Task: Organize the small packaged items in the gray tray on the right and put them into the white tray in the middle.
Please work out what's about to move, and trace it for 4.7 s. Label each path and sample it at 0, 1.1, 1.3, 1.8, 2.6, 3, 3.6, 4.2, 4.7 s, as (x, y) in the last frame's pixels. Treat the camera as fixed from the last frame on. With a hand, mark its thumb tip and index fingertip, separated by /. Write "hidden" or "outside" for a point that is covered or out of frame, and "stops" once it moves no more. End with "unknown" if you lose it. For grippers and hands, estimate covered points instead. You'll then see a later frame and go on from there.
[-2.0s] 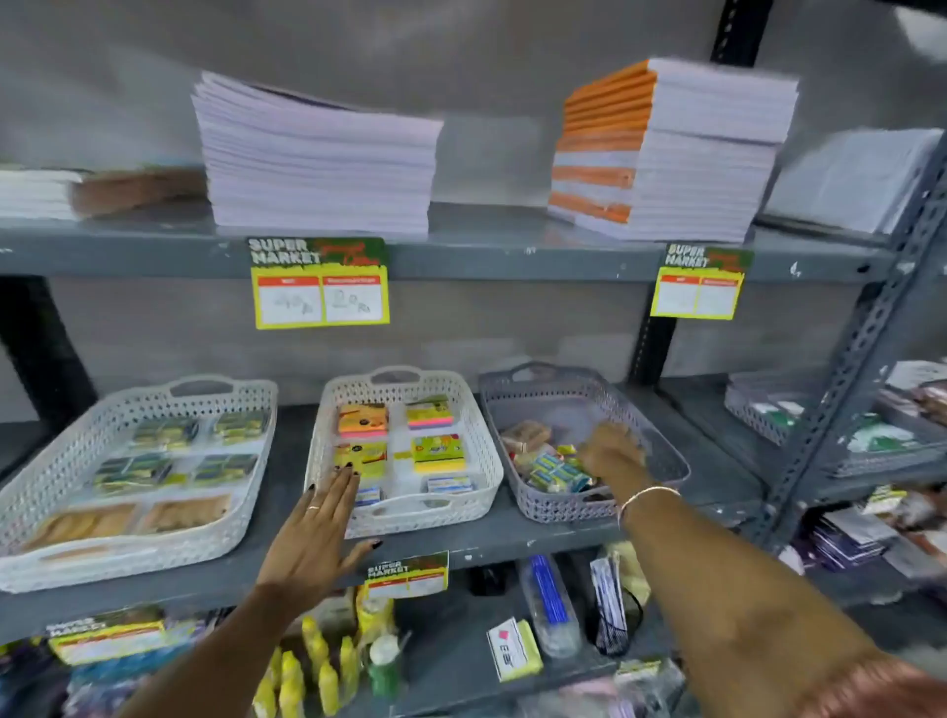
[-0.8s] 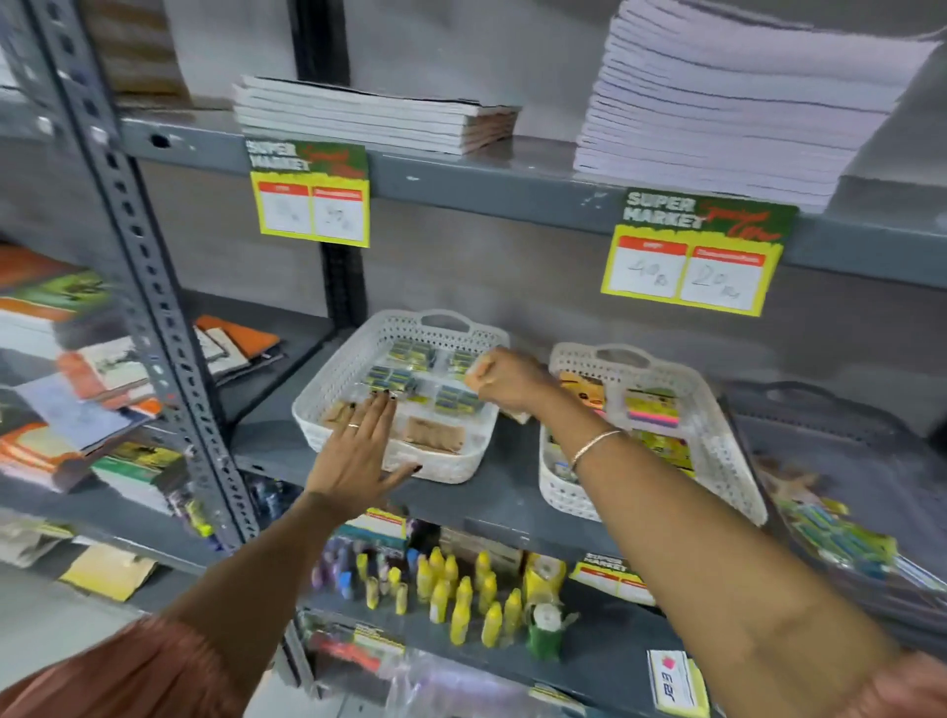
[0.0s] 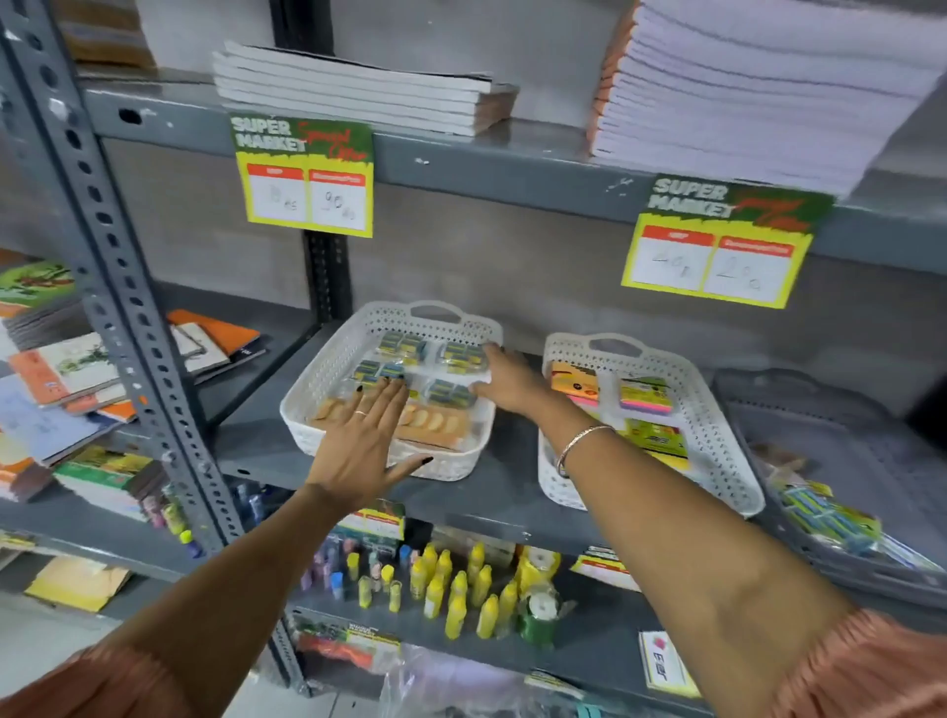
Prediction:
pack of green and blue clips: (817, 512) (786, 487) (757, 421) (460, 353) stops
pink and white sticky note pack: hidden hidden (794, 486) (794, 486) hidden hidden (794, 497) (822, 492) (645, 411)
left hand: (432, 440)/(395, 391) (629, 506)/(587, 450) (584, 475)/(546, 411) (359, 444)/(325, 390) (357, 445)/(323, 403) (547, 468)/(517, 399) (627, 512)/(582, 457) stops
right hand: (471, 386)/(485, 347) (798, 515)/(798, 486) (757, 448)/(764, 433) (464, 372)/(476, 335) (454, 373)/(468, 341) (631, 369)/(644, 351) (775, 484)/(785, 465) (791, 503)/(792, 482) (662, 444)/(667, 403)

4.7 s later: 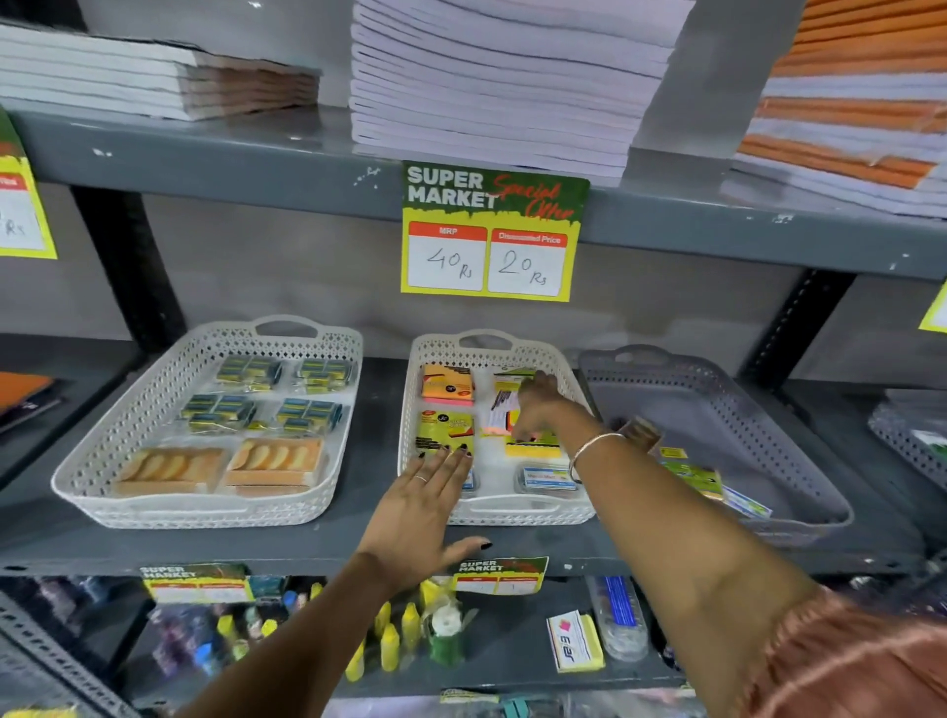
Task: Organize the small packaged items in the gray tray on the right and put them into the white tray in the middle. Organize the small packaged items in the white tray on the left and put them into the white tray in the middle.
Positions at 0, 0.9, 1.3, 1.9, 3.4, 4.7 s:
pink and white sticky note pack: (511, 407) (530, 431) stops
brown pack of wooden clips: (639, 434) (624, 438) (626, 428) (272, 335) (166, 454) (166, 454)
green sticky note pack: (692, 477) (692, 477) (692, 477) (692, 477) (692, 477) (630, 404)
left hand: (488, 519)/(454, 470) (487, 518)/(454, 459) (488, 525)/(458, 460) (180, 494)/(129, 454) (419, 560)/(372, 508) (417, 543)/(368, 520)
right hand: (532, 437)/(536, 394) (634, 421)/(657, 412) (623, 413)/(653, 408) (254, 344)/(274, 352) (612, 426)/(630, 412) (612, 424)/(632, 392)

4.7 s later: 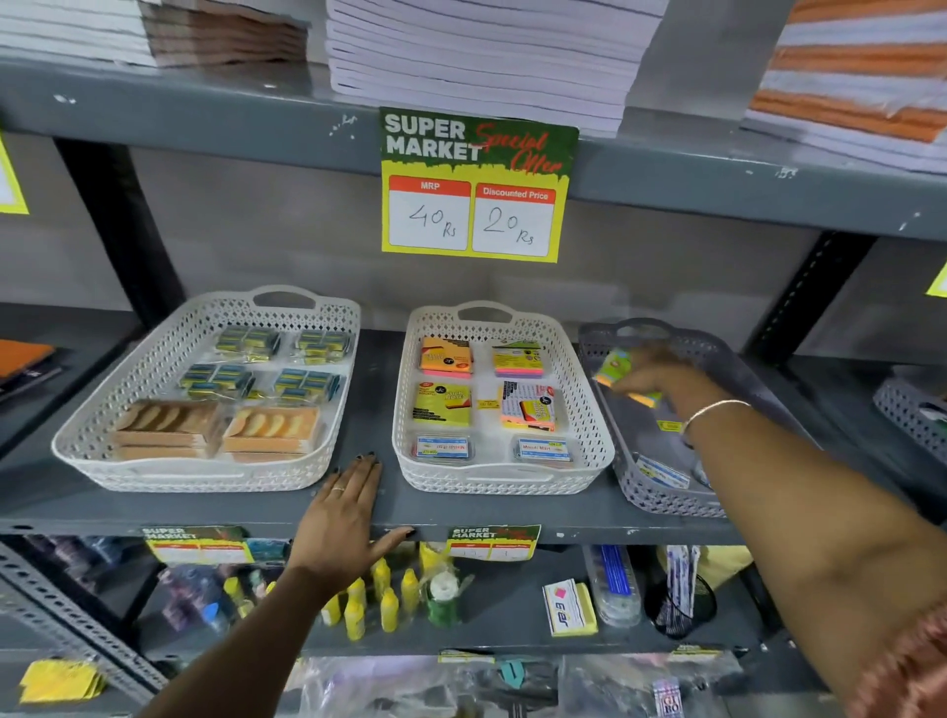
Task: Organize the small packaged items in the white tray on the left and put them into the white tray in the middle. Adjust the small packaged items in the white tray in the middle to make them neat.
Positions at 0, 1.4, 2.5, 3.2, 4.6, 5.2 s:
green sticky note pack: (627, 376) (442, 399) stops
clear box with blue and white label: (661, 472) (661, 472) (534, 436) stops
clear box with blue and white label: (703, 474) (703, 474) (703, 474) (703, 470) (445, 435) (452, 435)
left hand: (411, 509)/(365, 487) (409, 509)/(364, 490) (409, 511)/(365, 485) (408, 509)/(364, 485) (413, 502)/(375, 457) (436, 455)/(446, 419)
right hand: (610, 396)/(631, 365) (630, 421)/(629, 424) (530, 455)/(520, 425) (692, 475)/(713, 467) (439, 415)/(445, 380) (537, 452)/(516, 428)

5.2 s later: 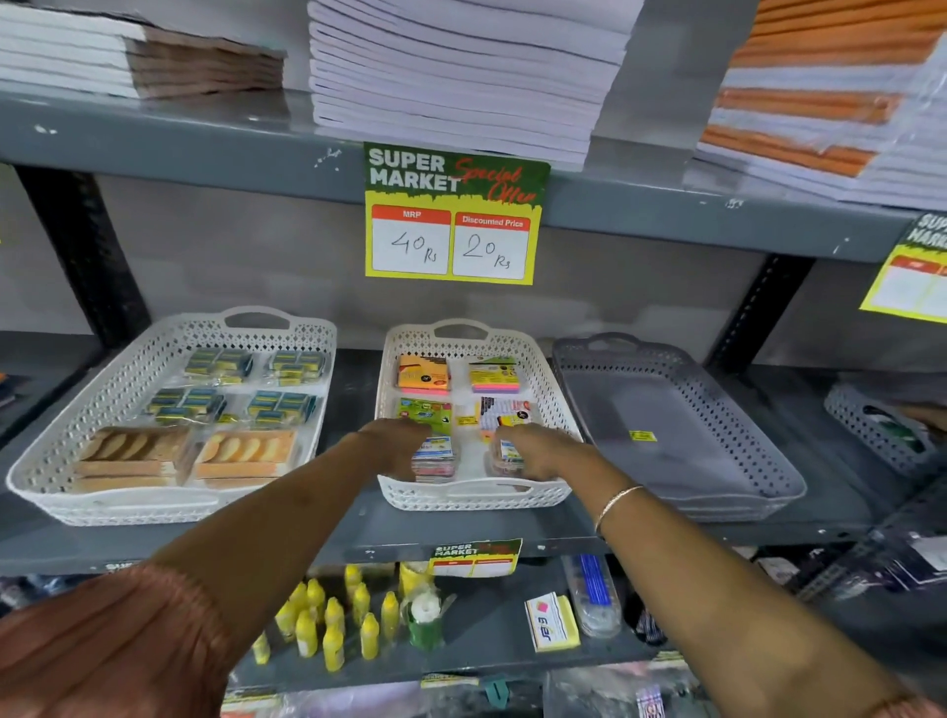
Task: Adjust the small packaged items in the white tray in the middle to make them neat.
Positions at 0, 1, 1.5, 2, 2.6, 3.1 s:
tan pack of wooden clips: (246, 452) (246, 452) (234, 455) (223, 458) (253, 453) (253, 453)
brown pack of wooden clips: (135, 449) (135, 449) (135, 449) (150, 462) stops
right hand: (517, 466)/(495, 444) (509, 442)/(491, 391) (455, 398)/(455, 343) (241, 485)/(226, 432) (216, 421)/(235, 380) (288, 431)/(286, 401)

